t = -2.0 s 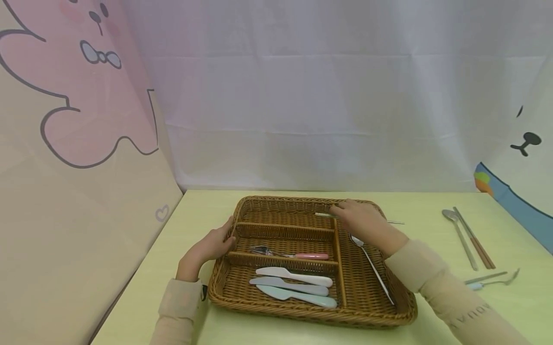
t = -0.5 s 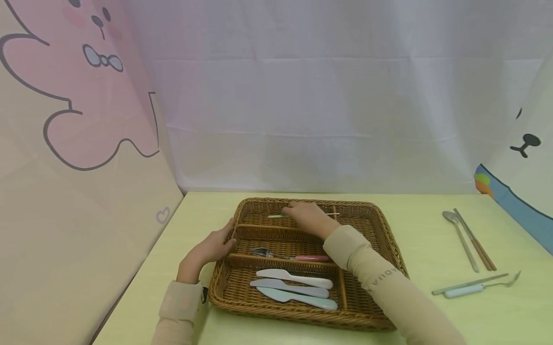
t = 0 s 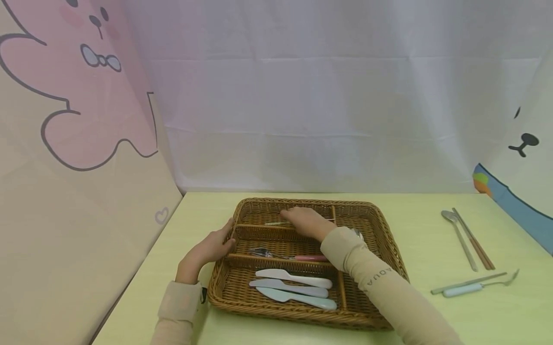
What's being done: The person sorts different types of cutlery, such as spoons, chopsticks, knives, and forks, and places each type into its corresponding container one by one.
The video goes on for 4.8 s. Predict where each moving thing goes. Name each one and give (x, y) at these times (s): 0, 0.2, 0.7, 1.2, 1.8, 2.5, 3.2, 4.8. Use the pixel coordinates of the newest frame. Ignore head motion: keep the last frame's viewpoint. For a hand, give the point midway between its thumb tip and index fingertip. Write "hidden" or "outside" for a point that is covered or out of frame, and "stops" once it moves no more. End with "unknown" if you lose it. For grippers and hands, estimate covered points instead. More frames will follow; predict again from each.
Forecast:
right hand: (287, 222) (288, 223) (293, 232) (292, 228) (308, 216) (354, 200) (405, 211) unknown

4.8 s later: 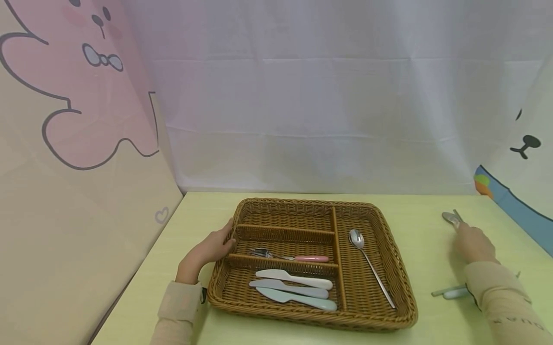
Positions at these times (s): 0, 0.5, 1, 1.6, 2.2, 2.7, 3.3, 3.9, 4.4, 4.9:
long metal spoon: hidden hidden hidden (431, 224) (396, 222) (375, 235) (369, 259) (364, 268) stops

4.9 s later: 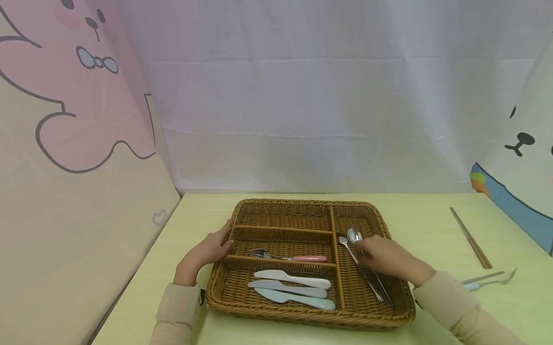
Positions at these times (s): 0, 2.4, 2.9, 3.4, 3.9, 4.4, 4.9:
wood-handled chopstick: (468, 239) hidden hidden hidden (428, 216) (394, 210) (363, 210)

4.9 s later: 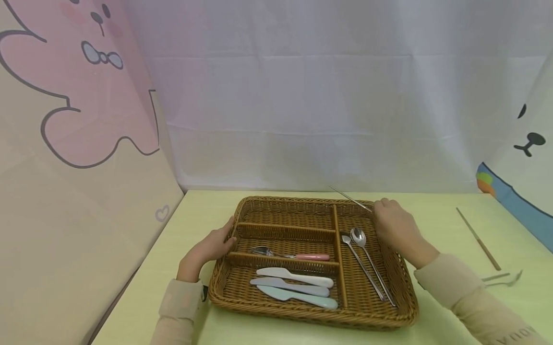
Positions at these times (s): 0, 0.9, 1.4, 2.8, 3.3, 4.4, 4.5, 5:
wood-handled chopstick: (367, 209) (326, 210) (306, 216) (300, 226) stops
right hand: (382, 218) (334, 214) (318, 216) (310, 226) (310, 226) (322, 213) (326, 210) (352, 203)

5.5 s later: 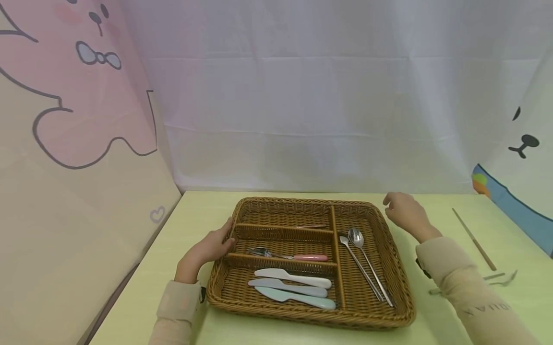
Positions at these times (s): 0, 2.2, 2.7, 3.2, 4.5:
wood-handled chopstick: (473, 239) hidden hidden (460, 231) (390, 209)

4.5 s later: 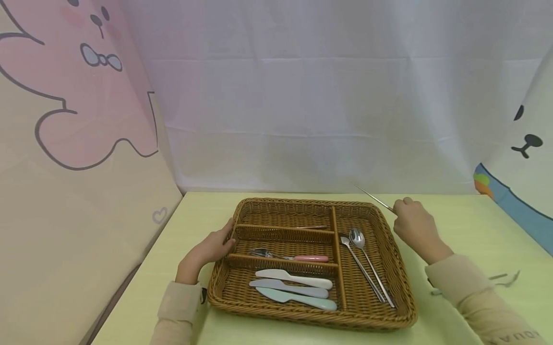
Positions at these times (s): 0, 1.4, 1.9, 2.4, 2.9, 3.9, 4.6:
wood-handled chopstick: (391, 210) (323, 213) (310, 217) (304, 224) (303, 227) hidden hidden
right hand: (398, 217) (333, 215) (320, 220) (312, 225) (309, 225) (312, 226) (315, 220)

